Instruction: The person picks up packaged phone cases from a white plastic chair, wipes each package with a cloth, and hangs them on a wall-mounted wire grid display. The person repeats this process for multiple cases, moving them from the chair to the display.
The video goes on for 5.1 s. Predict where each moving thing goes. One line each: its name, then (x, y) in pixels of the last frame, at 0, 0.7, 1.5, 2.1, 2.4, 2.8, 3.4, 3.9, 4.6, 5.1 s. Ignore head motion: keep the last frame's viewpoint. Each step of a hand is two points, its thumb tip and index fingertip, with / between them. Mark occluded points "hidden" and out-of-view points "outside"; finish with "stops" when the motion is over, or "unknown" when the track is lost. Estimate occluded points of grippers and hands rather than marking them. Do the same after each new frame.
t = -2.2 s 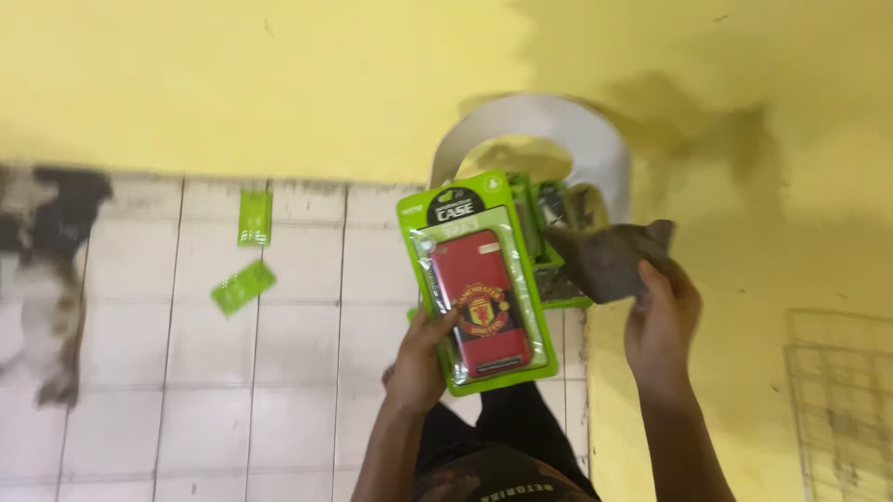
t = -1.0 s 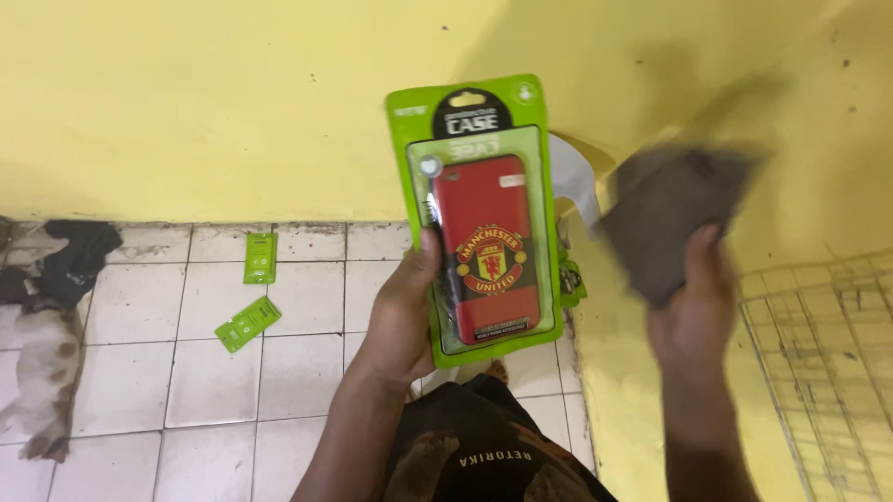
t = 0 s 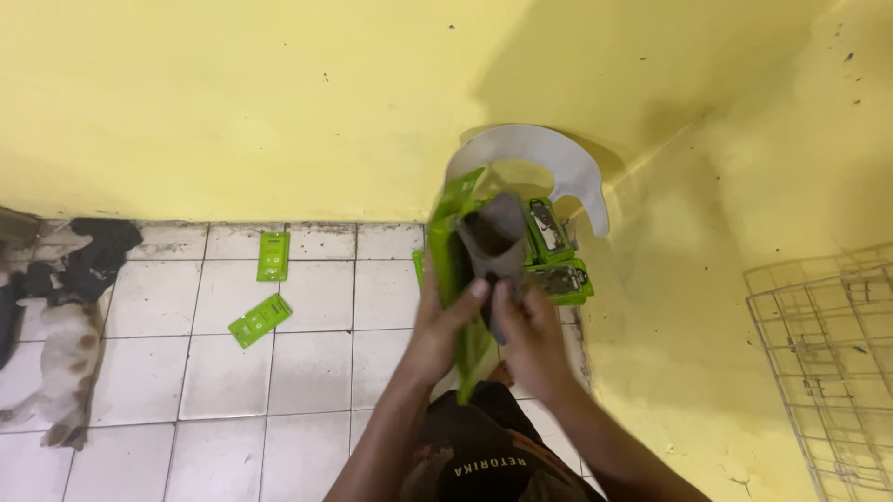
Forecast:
red Manchester United phone case in green package: (460, 279) (387, 246) (451, 238) (536, 207) (523, 211) (493, 223) (294, 378) outside outside hidden
gray-brown cloth: (495, 251) (387, 291) (535, 284) hidden hidden hidden (540, 270) stops
left hand: (471, 272)/(456, 225) (337, 235)/(402, 199) (440, 250)/(386, 203) (528, 201)/(494, 178) (518, 201)/(485, 181) (480, 215)/(445, 190) (236, 416)/(192, 373) outside outside unknown
right hand: (517, 276)/(503, 271) (407, 373)/(384, 312) (542, 279)/(535, 279) (502, 234)/(498, 239) (495, 234)/(493, 238) (516, 223)/(510, 226) (323, 342)/(314, 346) outside outside unknown

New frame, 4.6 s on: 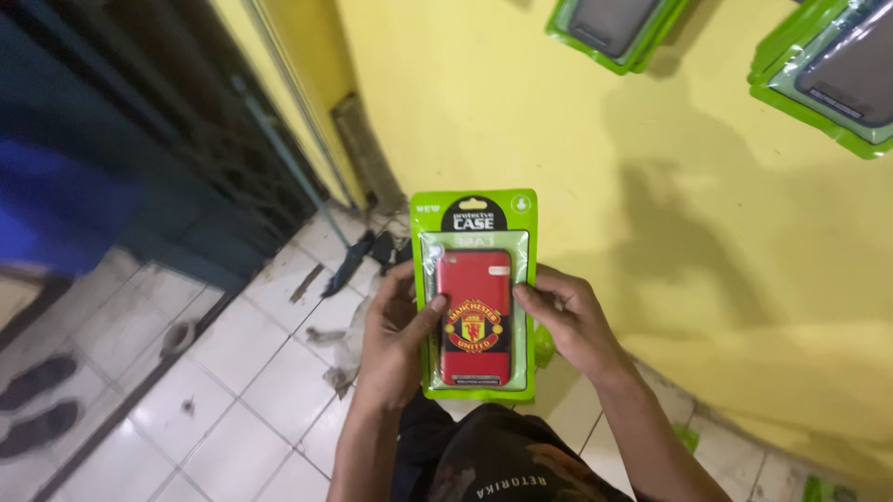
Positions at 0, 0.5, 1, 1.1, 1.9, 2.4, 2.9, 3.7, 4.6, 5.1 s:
red Manchester United phone case in green package: (474, 297) outside outside outside outside hidden hidden hidden hidden hidden
left hand: (445, 301)/(438, 264) (487, 6)/outside outside outside outside (607, 259)/(623, 267) (758, 480)/(768, 495) outside outside outside
right hand: (519, 292)/(503, 291) (592, 24)/outside outside outside outside (657, 369)/(652, 369) outside outside outside outside

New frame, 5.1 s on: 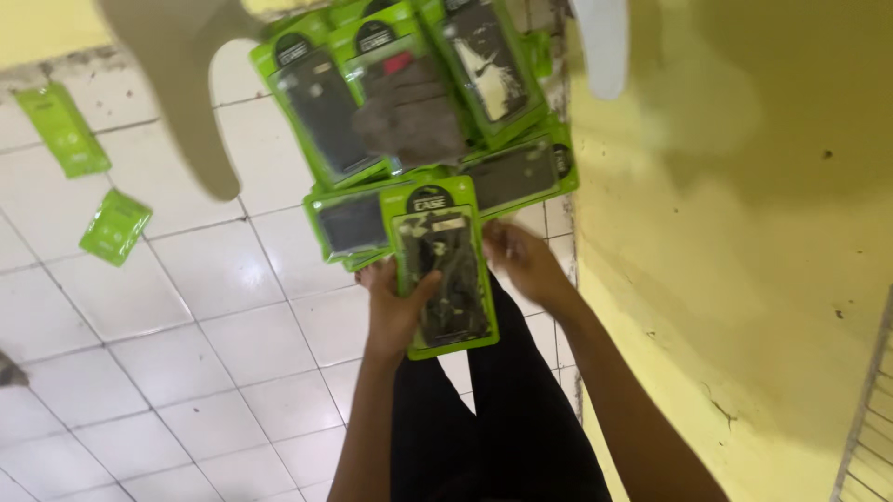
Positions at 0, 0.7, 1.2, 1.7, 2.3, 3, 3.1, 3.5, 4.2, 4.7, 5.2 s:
gray-brown cloth: (407, 114) (484, 175) (235, 425) (308, 501) (369, 448) (379, 372) (340, 405) outside outside outside (437, 243)
camouflage phone case in green package: (441, 265) (382, 340) (377, 440) (61, 384) (245, 348) (251, 374) (294, 377) (333, 372) (319, 395) (241, 291) (351, 416)
left hand: (440, 280)/(428, 260) (338, 371)/(341, 331) outside/(303, 434) outside outside outside outside outside outside outside/(126, 385) outside/(304, 443)
right hand: (487, 244)/(486, 233) (490, 184)/(503, 167) outside outside outside outside/(335, 442) outside/(325, 496) outside outside outside (434, 267)/(441, 253)

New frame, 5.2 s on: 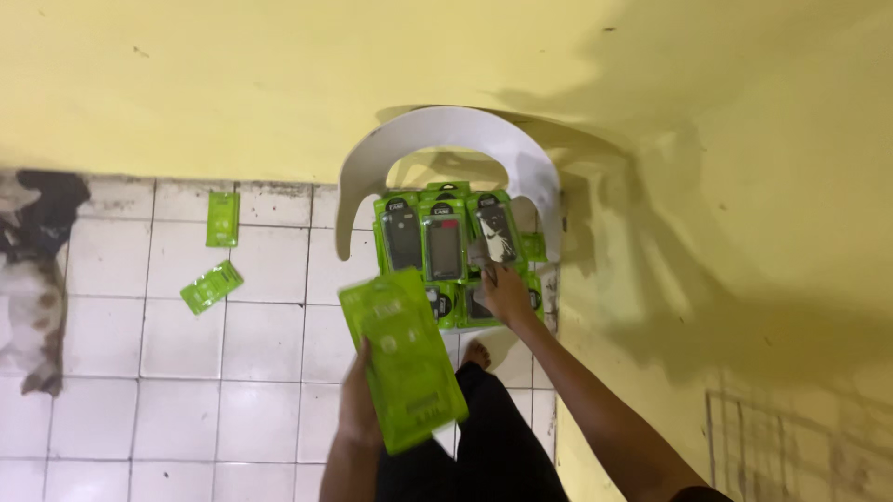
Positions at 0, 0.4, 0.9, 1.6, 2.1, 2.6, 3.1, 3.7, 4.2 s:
gray-brown cloth: (484, 262) (459, 238) (474, 255) stops
camouflage phone case in green package: (403, 360) (417, 388) (389, 403) outside outside outside outside outside hidden
left hand: (360, 339)/(402, 324) (382, 372)/(419, 364) (358, 390)/(391, 378) outside outside outside outside outside unknown
right hand: (482, 271)/(486, 268) (453, 257)/(462, 236) (441, 302)/(447, 269) outside outside outside outside outside outside

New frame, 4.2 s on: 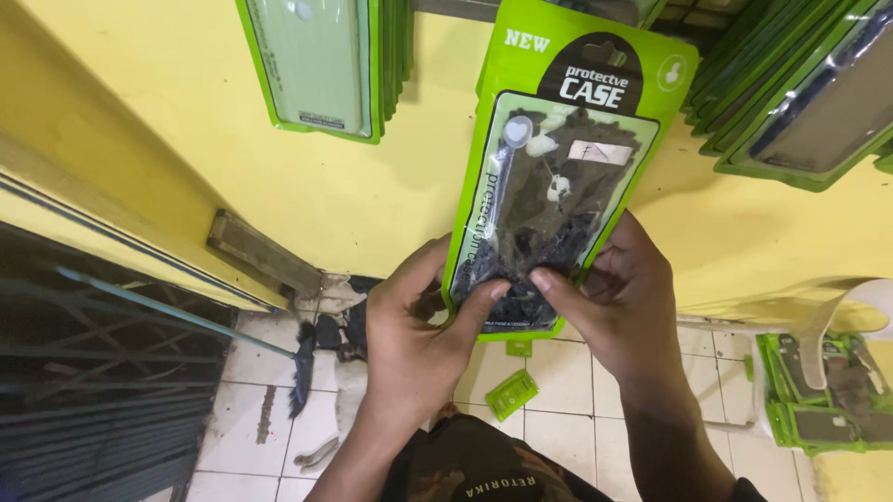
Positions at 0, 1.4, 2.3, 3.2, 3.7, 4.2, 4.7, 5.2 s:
camouflage phone case in green package: (561, 179) hidden outside hidden hidden hidden hidden hidden
right hand: (539, 271)/(560, 206) outside (602, 199)/(591, 173) outside outside outside outside outside

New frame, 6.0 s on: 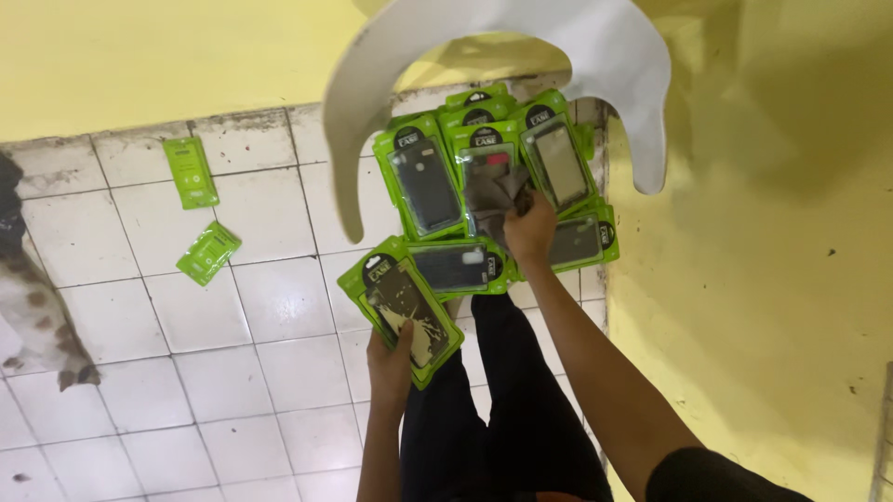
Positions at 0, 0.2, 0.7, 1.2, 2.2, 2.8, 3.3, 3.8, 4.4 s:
gray-brown cloth: (497, 195) (513, 222) (467, 344) (469, 365) (409, 349) (406, 356) (491, 362) (507, 203) (493, 207)
black and white Nike phone case in green package: (402, 311) (405, 335) (488, 384) (385, 307) (435, 385) (421, 354) (427, 337) (469, 324) (471, 339)
left hand: (409, 326)/(407, 318) (405, 345)/(404, 335) (446, 395)/(478, 351) (322, 380)/(388, 324) (372, 431)/(431, 363) (368, 438)/(428, 360) (418, 368)/(366, 316) (460, 323)/(426, 305) (456, 337)/(428, 317)
right hand: (512, 212)/(524, 198) (524, 246)/(530, 234) (455, 464)/(475, 395) (496, 465)/(496, 423) (407, 493)/(395, 427) outside/(397, 447) (487, 389)/(465, 374) (508, 229)/(514, 213) (499, 261)/(496, 231)

